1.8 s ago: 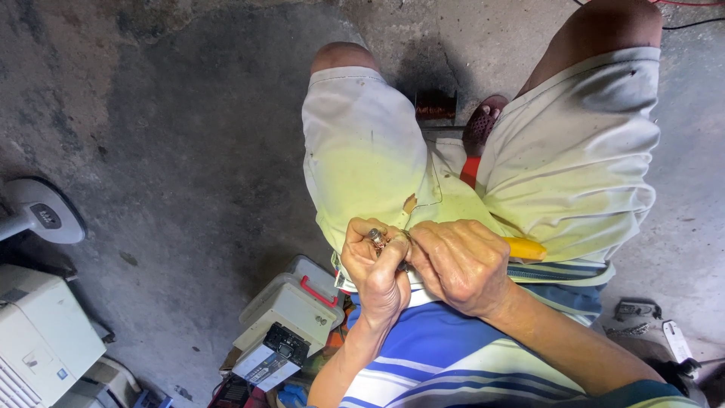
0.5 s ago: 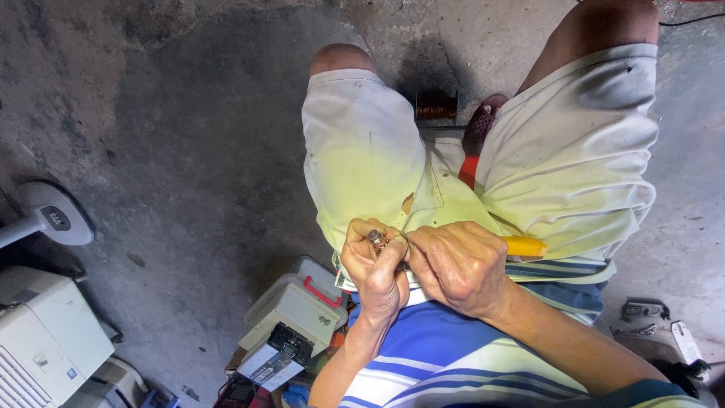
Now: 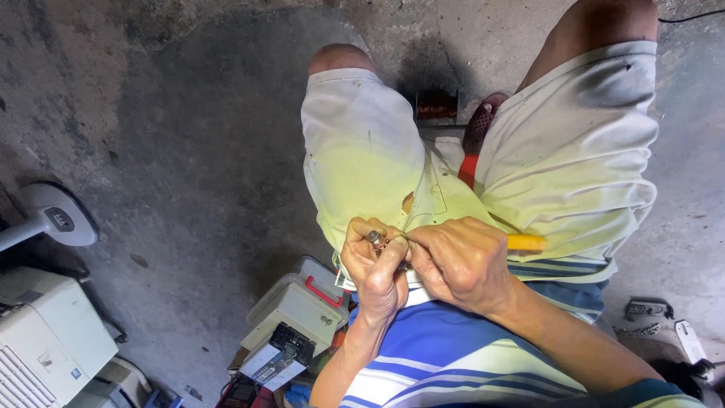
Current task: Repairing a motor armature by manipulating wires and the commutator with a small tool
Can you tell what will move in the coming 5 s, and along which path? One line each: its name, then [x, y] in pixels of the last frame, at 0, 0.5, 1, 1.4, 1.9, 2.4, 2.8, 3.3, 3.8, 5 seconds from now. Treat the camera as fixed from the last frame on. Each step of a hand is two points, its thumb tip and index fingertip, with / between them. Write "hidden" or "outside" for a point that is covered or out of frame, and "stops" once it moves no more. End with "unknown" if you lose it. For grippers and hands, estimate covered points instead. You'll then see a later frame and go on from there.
yellow utility knife: [510, 243] [513, 226] [459, 240] [455, 215] [518, 245] [512, 245] [512, 245] [516, 245] [519, 246] [498, 233]
right hand: [415, 238]/[413, 243] [426, 227]/[411, 230] [424, 239]/[429, 246] [414, 211]/[413, 202] [424, 238]/[418, 228] [413, 239]/[408, 237] [415, 239]/[409, 243] [416, 243]/[411, 244] [420, 239]/[415, 242] [423, 232]/[422, 218]

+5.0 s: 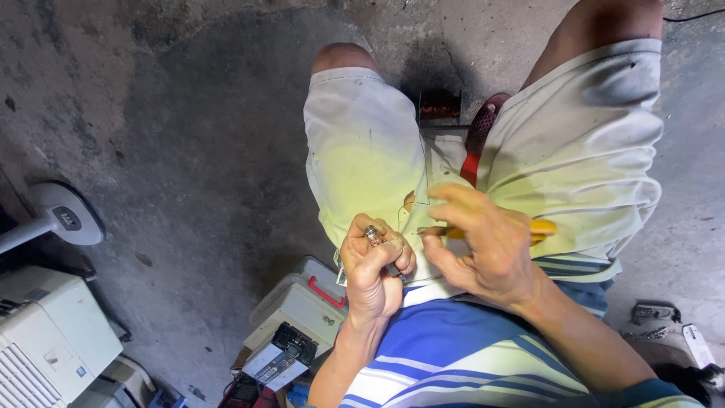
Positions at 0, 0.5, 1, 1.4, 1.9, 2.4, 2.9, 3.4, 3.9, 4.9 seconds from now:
yellow utility knife: [498, 230] [520, 221] [472, 197] [514, 240] [507, 246] [508, 245] [513, 247] [519, 252] stops
right hand: [423, 230]/[422, 215] [425, 258]/[426, 254] [414, 199]/[431, 159] [425, 244]/[419, 233] [408, 243]/[408, 241] [410, 242]/[409, 244] [414, 242]/[413, 247] [418, 240]/[418, 240] [420, 239]/[421, 244] [420, 244]/[420, 250]

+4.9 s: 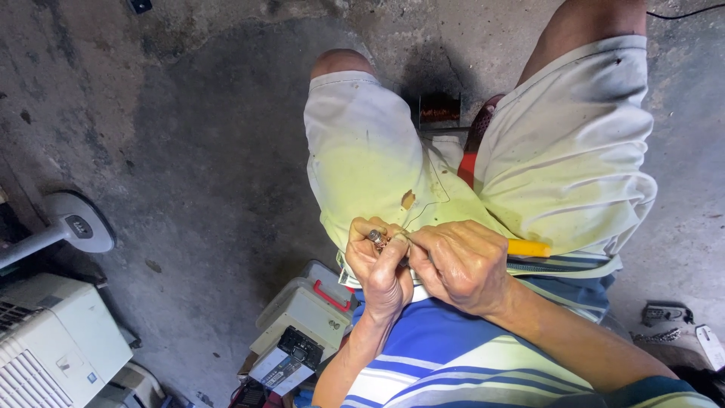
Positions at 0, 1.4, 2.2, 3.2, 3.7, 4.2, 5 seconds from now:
small copper-wound motor armature: [383, 245] [368, 261] [372, 266] [384, 244] [389, 242] [392, 241] [401, 241]
small slim metal tool: hidden hidden [407, 251] [423, 245] [421, 243] [427, 238] [430, 230]
left hand: [404, 238]/[380, 238] [384, 285]/[356, 285] [371, 268]/[370, 253] [403, 264]/[380, 223] [401, 256]/[390, 221] [405, 261]/[397, 228] [396, 251]/[406, 220]
right hand: [415, 239]/[415, 245] outside [397, 261]/[393, 251] [425, 248]/[418, 238] [420, 244]/[410, 238] [421, 243]/[408, 238] [411, 241]/[399, 235]

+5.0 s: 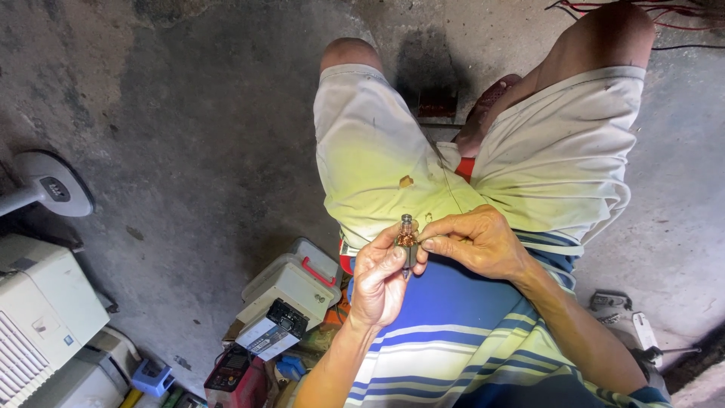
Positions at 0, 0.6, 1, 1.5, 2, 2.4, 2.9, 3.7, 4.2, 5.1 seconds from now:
left hand: [402, 251]/[412, 223] [396, 245]/[405, 215] [387, 238]/[391, 226] [400, 244]/[400, 237] [394, 239]/[401, 242] [400, 242]/[399, 239] [401, 241]/[399, 238] [403, 246]/[399, 240] [407, 247]/[400, 241] [415, 250]/[407, 235]
right hand: [419, 246]/[410, 240] [425, 242]/[414, 238] [424, 246]/[415, 241] [423, 246]/[411, 241] [423, 248]/[411, 243] [427, 244]/[424, 240] [429, 248]/[426, 244] [427, 249]/[419, 248] [425, 234]/[423, 233] [428, 234]/[429, 233]

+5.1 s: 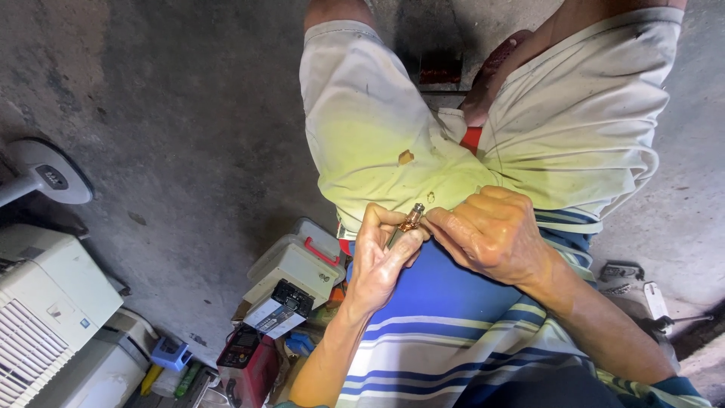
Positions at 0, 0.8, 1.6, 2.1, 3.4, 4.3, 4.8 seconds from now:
small copper-wound motor armature: [407, 226] [408, 221] [396, 206] [391, 206] [391, 217] [383, 211] [386, 207]
small slim metal tool: [429, 220] [424, 219] [418, 220] [410, 227] hidden hidden hidden
left hand: [416, 235]/[408, 218] [406, 232]/[407, 214] [393, 217]/[392, 186] [388, 217]/[388, 190] [381, 215]/[397, 198] [378, 215]/[390, 190] [379, 212]/[391, 183]
right hand: [430, 219]/[431, 217] [426, 216]/[427, 221] [418, 221]/[399, 204] [418, 223]/[392, 203] [424, 230]/[395, 206] [586, 390]/[538, 381] unknown

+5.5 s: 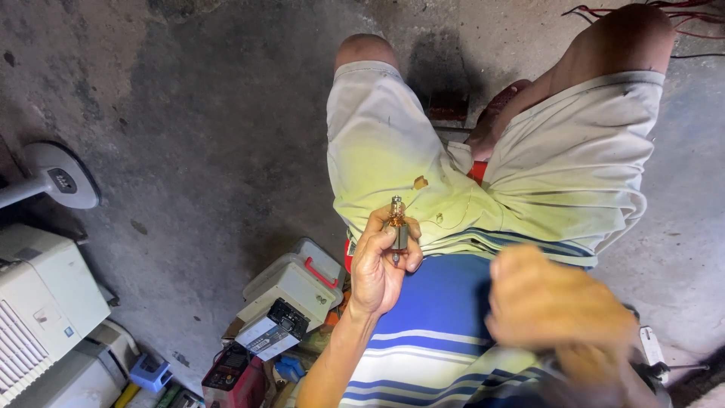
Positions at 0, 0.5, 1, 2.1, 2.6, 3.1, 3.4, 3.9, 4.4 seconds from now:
left hand: [392, 230]/[402, 212] [392, 231]/[404, 207] [397, 231]/[406, 207] [415, 230]/[409, 203] [392, 219]/[409, 204] [403, 224]/[411, 213] [409, 225]/[415, 214] [404, 225]/[417, 218] [401, 223]/[415, 215]
right hand: [546, 358]/[518, 343] [439, 243]/[430, 222] [438, 243]/[433, 228] [440, 244]/[434, 237] [439, 248]/[431, 241] [431, 248]/[424, 232] [429, 238]/[424, 227] [430, 230]/[445, 234] [430, 225]/[450, 240]

